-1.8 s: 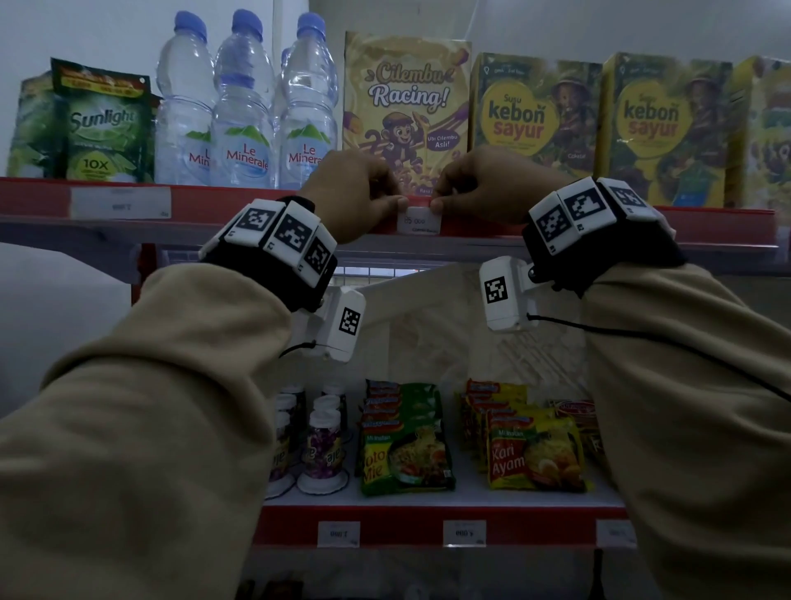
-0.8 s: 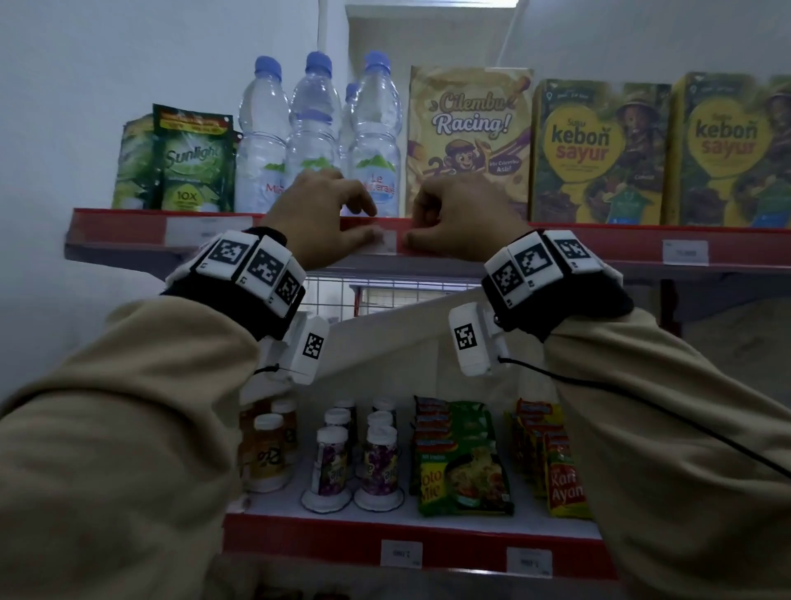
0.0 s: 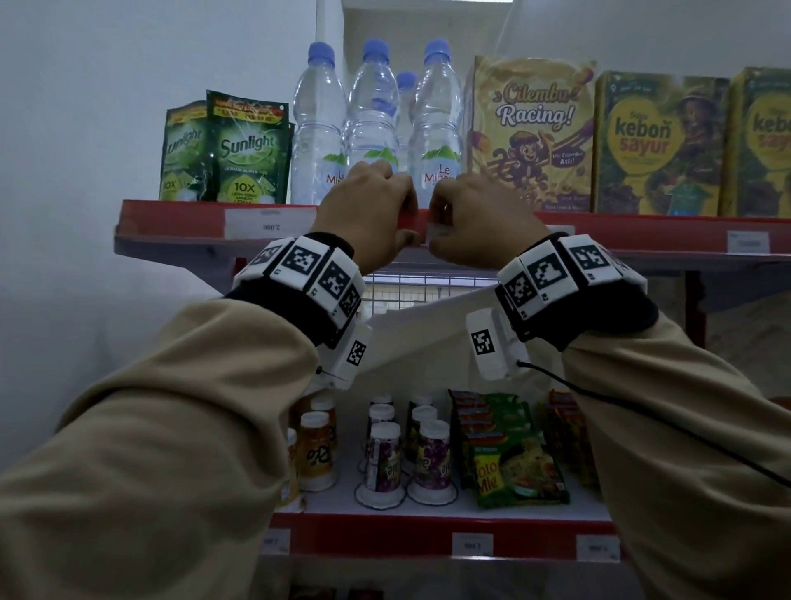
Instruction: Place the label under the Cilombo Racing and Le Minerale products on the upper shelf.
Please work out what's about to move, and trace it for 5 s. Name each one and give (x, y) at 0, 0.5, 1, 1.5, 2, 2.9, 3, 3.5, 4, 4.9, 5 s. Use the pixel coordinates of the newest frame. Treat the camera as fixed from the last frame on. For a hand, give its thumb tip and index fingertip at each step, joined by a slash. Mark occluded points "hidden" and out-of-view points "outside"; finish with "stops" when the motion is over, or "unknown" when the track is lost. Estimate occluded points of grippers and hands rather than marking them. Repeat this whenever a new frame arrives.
small white 6,000 price label: (435, 231) (444, 221) (447, 197) (431, 197) (407, 182) (388, 221) (388, 223) (388, 231) (386, 232) (408, 230) (408, 230)
wide white price label: (269, 223) (269, 223) (269, 223) (269, 223) (269, 223) (269, 223) (269, 223) (269, 223) (269, 223) (252, 216) (255, 219)
left hand: (421, 233)/(409, 201) (419, 236)/(406, 205) (422, 188)/(406, 200) (419, 205)/(405, 205) (381, 224)/(370, 202) (366, 201)/(363, 201) (365, 202)/(363, 200) (363, 205)/(362, 206) (362, 209)/(357, 206) (221, 223)/(217, 193) (213, 231)/(208, 198)
right hand: (431, 232)/(434, 216) (438, 207)/(437, 207) (443, 203)/(456, 172) (438, 192)/(438, 186) (421, 177)/(417, 176) (393, 210)/(398, 209) (393, 210)/(399, 209) (391, 210)/(398, 211) (397, 210)/(396, 206) (258, 229)/(292, 204) (257, 229)/(291, 204)

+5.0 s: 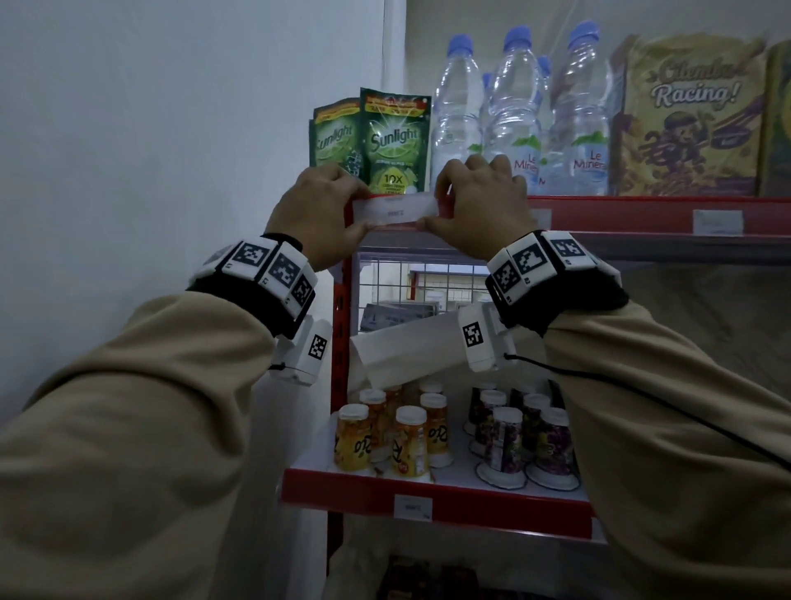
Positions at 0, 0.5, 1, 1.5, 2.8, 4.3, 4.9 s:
wide white price label: (395, 209) (393, 213) (383, 216) (406, 183) (375, 190) (380, 214) (378, 217)
left hand: (375, 221)/(367, 190) (382, 215)/(372, 190) (380, 215)/(372, 193) (374, 202)/(364, 167) (361, 208)/(349, 174) (356, 200)/(353, 188) (361, 285)/(360, 242)
right hand: (414, 218)/(442, 194) (411, 215)/(401, 188) (396, 211)/(390, 196) (407, 175)/(413, 162) (390, 177)/(387, 173) (405, 204)/(416, 190) (413, 281)/(412, 268)

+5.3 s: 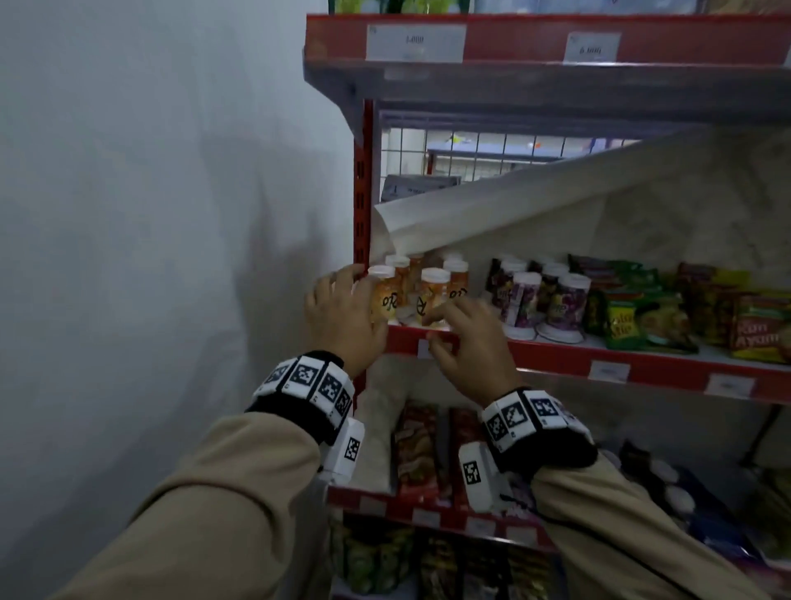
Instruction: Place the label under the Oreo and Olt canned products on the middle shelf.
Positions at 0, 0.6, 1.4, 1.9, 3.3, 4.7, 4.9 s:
small white 2,000 price label: (428, 349) (428, 349) (428, 349) (427, 349) (412, 325) (410, 348) (416, 347)
left hand: (382, 319)/(372, 280) (368, 359)/(327, 315) (412, 345)/(412, 336) (411, 354)/(413, 335) (397, 340)/(394, 311) (399, 339)/(395, 331) (416, 343)/(414, 330)
right hand: (432, 340)/(427, 325) (422, 364)/(417, 346) (446, 353)/(450, 339) (443, 353)/(436, 331) (427, 323)/(422, 322) (431, 351)/(431, 338) (459, 354)/(466, 340)

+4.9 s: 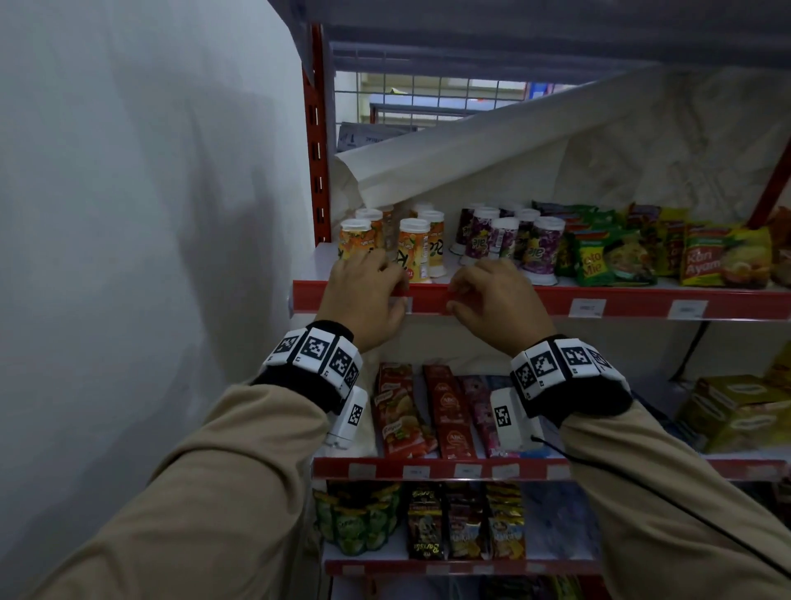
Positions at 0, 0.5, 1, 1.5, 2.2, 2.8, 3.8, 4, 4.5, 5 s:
small white 2,000 price label: (587, 308) (587, 308) (584, 310) (592, 282) (573, 273) (552, 295) (549, 308) stops
left hand: (403, 299)/(399, 287) (551, 307)/(538, 286) (545, 299)/(550, 292) (569, 302)/(558, 289) (562, 292)/(551, 286) (547, 296)/(532, 290) (546, 299)/(532, 295) (543, 299)/(529, 299) (586, 301)/(568, 292) (666, 313)/(654, 294)
right hand: (449, 306)/(454, 292) (583, 313)/(587, 293) (595, 315)/(591, 303) (600, 279)/(606, 271) (596, 270)/(594, 268) (570, 293)/(566, 286) (570, 303)/(567, 298) (569, 304)/(567, 299) (617, 313)/(617, 295) (686, 312)/(690, 299)

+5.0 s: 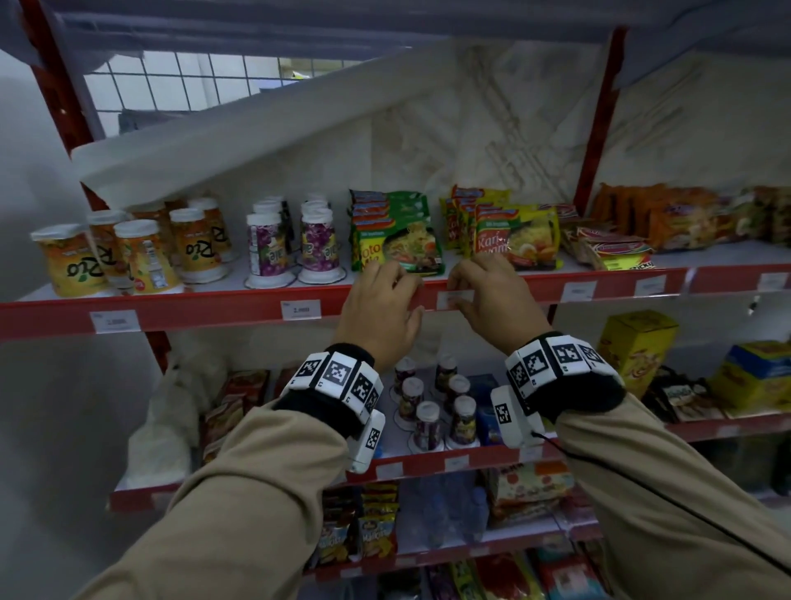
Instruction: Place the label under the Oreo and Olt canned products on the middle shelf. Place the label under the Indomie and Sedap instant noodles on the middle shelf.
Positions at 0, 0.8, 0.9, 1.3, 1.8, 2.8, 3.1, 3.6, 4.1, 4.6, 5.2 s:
small white 5,000 price label: (454, 299) (458, 272) (456, 274) (438, 293) (424, 286) (423, 304) stops
small white 3,000 price label: (578, 291) (578, 291) (578, 291) (578, 291) (578, 291) (578, 291) (578, 291) (578, 291) (578, 291) (577, 294) (587, 268)
left hand: (420, 307)/(414, 287) (426, 287)/(415, 285) (429, 283)/(416, 276) (422, 290)/(412, 288) (418, 296)/(409, 277) (407, 293)/(399, 294) (402, 295)/(396, 294) (411, 287)/(402, 275) (554, 304)/(552, 264) (555, 304)/(550, 283) (568, 283)/(551, 280)
right hand: (453, 303)/(455, 288) (461, 276)/(469, 261) (454, 281)/(465, 259) (449, 284)/(444, 281) (437, 276)/(432, 278) (449, 302)/(440, 295) (458, 304)/(443, 291) (522, 301)/(518, 286) (577, 300)/(583, 279) (589, 299)/(581, 282) (595, 267)/(600, 245)

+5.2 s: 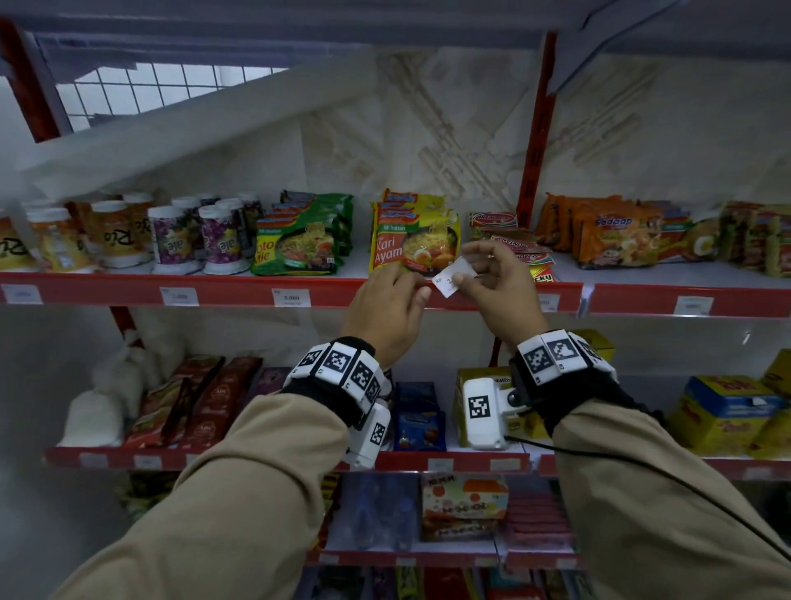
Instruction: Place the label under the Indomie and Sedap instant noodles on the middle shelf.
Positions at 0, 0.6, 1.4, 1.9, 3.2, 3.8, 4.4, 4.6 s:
small white 3,000 price label: (454, 276) (439, 292) (426, 282) (426, 295) stops
left hand: (424, 289)/(420, 285) (424, 290)/(414, 291) (411, 293)/(406, 268) (411, 294)/(403, 287) (404, 298)/(400, 287) (478, 300)/(469, 278) (518, 311)/(509, 290) (516, 310)/(510, 289)
right hand: (457, 275)/(464, 253) (448, 279)/(447, 278) (438, 278)/(437, 273) (440, 293)/(441, 286) (444, 302)/(448, 290) (519, 305)/(533, 291) (536, 303)/(536, 291) (535, 301)/(535, 294)

